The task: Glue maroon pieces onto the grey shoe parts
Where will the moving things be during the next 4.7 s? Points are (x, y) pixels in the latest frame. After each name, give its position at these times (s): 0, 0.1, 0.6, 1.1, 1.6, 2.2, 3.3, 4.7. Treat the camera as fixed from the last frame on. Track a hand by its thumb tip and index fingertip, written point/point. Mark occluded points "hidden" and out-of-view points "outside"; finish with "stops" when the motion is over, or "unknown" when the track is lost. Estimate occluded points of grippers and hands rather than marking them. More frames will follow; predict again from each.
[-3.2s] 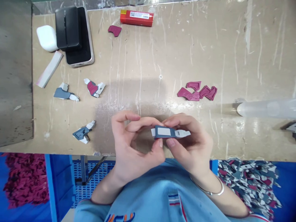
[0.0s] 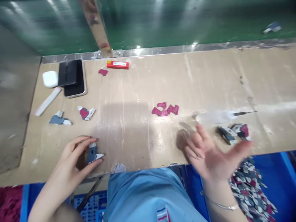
grey and white shoe part: (93, 154) (102, 156) (141, 136) (140, 138) (140, 137) (141, 137) (141, 137) (138, 138)
translucent glue bottle with needle tip: (216, 117) (216, 117) (190, 136) (186, 143) (182, 151) (192, 150) (195, 139) (198, 116)
maroon plastic piece: (171, 109) (171, 109) (171, 109) (171, 109) (171, 109) (171, 109) (171, 109) (142, 138)
left hand: (98, 155)/(96, 140) (108, 156)/(108, 140) (147, 144)/(139, 117) (145, 145)/(143, 119) (143, 147)/(143, 120) (145, 146)/(142, 120) (145, 145)/(142, 122) (143, 144)/(142, 122)
right hand: (268, 155)/(201, 131) (229, 122)/(201, 110) (192, 140)/(173, 129) unknown

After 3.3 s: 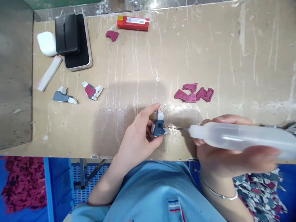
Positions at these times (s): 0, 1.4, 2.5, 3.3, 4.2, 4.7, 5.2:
grey and white shoe part: (159, 126) (156, 126) (156, 131) (153, 131) (156, 127) (155, 128) (159, 131)
translucent glue bottle with needle tip: (247, 139) (267, 107) stops
maroon plastic piece: (201, 94) (159, 127) (154, 132) (151, 132) (154, 129) (154, 129) (160, 136)
left hand: (159, 134)/(160, 107) (157, 133)/(159, 108) (162, 139)/(160, 117) (158, 138)/(158, 123) (161, 133)/(157, 112) (161, 132)/(154, 108) (165, 144)/(145, 110)
right hand: (277, 154)/(202, 120) (168, 136)/(155, 135) (163, 137)/(160, 137) (161, 136)/(155, 140) (162, 135)/(159, 137) (160, 137)/(158, 137) (150, 136)/(153, 126)

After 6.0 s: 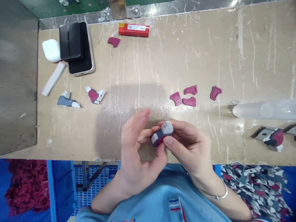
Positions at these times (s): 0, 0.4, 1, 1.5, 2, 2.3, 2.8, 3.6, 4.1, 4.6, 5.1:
grey and white shoe part: (161, 134) (169, 130) (167, 131) (166, 131) (184, 136) (185, 136) (184, 140) (176, 139) (179, 138) (185, 144) (244, 140)
maroon plastic piece: (160, 140) (165, 136) (165, 136) (164, 132) (185, 140) (186, 139) (184, 142) (175, 141) (179, 141) (187, 147) (250, 139)
left hand: (172, 148)/(145, 117) (167, 139)/(145, 115) (165, 135)/(140, 130) (169, 140)/(153, 138) (181, 146)/(182, 146) (186, 141)/(184, 131) (219, 156)/(183, 136) (201, 156)/(178, 136) (197, 148)/(178, 128) (209, 151)/(174, 131) (178, 9)/(181, 2)
right hand: (157, 136)/(160, 126) (170, 137)/(173, 130) (167, 135)/(170, 131) (162, 150)/(166, 113) (182, 149)/(187, 116) (184, 145)/(189, 121) (194, 154)/(192, 147) (186, 148)/(184, 145) (183, 144)/(187, 144) (205, 163)/(191, 159) (257, 150)/(251, 146)

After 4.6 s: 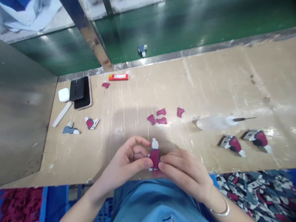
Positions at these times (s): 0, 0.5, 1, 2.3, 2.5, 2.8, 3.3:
grey and white shoe part: (154, 156) (208, 149) (236, 146) (236, 146) hidden hidden hidden
grey and white shoe part: (142, 51) (138, 43) (133, 48) (157, 136) (154, 137) (157, 137) (141, 147)
translucent glue bottle with needle tip: (215, 123) (215, 123) (215, 123) (188, 139) (203, 134) (228, 138) (186, 148)
maroon plastic piece: (154, 158) (210, 147) (237, 146) (237, 146) hidden hidden hidden
left hand: (158, 157)/(148, 146) (145, 66)/(147, 61) (141, 49)/(131, 59) (143, 147)/(137, 141) (162, 150)/(163, 131) (154, 146)/(162, 145) (150, 154)/(145, 130)
right hand: (165, 169)/(157, 167) (214, 156)/(210, 154) (263, 179)/(250, 163) (190, 142)/(173, 135) (215, 130)/(183, 134) (238, 139)/(207, 136) (177, 154)/(172, 143)

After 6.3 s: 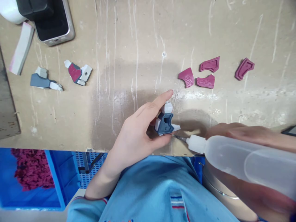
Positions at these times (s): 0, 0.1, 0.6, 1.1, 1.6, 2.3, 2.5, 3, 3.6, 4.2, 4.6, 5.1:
grey and white shoe part: (166, 121) (166, 121) (166, 122) (165, 122) (162, 121) (161, 119) (161, 120) (161, 125) (160, 127) (155, 128) (158, 128) (166, 131)
maroon plastic piece: (244, 68) (244, 68) (244, 68) (244, 68) (245, 66) (168, 122) (165, 121) (161, 127) (157, 129) (152, 131) (155, 130) (163, 137)
left hand: (171, 135)/(174, 92) (171, 135)/(173, 92) (171, 134)/(175, 92) (169, 132)/(174, 96) (167, 129)/(166, 98) (164, 130)/(165, 96) (164, 129)/(166, 97) (168, 142)/(167, 97) (168, 135)/(163, 98) (166, 138)/(162, 103) (168, 137)/(164, 100) (167, 141)/(162, 96)

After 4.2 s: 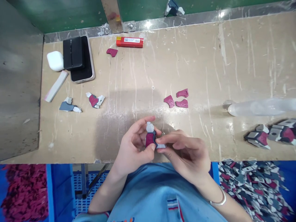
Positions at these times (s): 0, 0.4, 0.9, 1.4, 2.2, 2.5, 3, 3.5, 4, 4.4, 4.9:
grey and white shoe part: (151, 137) (152, 137) (157, 137) (169, 138) (170, 148) (173, 150) (185, 157) (233, 133) (249, 135) stops
grey shoe part with maroon panel: (291, 125) (291, 125) (291, 125) (291, 125) (291, 125) (291, 125) (291, 125) (291, 125) (261, 146) (217, 177) (179, 164)
maroon plastic piece: (149, 139) (151, 139) (156, 142) (166, 145) (171, 150) (173, 147) (183, 151) (238, 131) (253, 135) stops
left hand: (159, 144)/(155, 119) (161, 143)/(156, 117) (161, 147)/(152, 116) (168, 145)/(145, 144) (169, 141)/(142, 141) (186, 180)/(168, 140) (173, 154)/(183, 156) (165, 137)/(164, 109) (162, 135)/(158, 120) (199, 170)/(217, 161) (182, 167)/(175, 166)
right hand: (160, 143)/(168, 153) (159, 145)/(169, 152) (156, 140)/(158, 133) (163, 144)/(167, 136) (166, 154)/(170, 140) (166, 155)/(172, 143) (187, 181)/(187, 156) (247, 140)/(252, 137) unknown

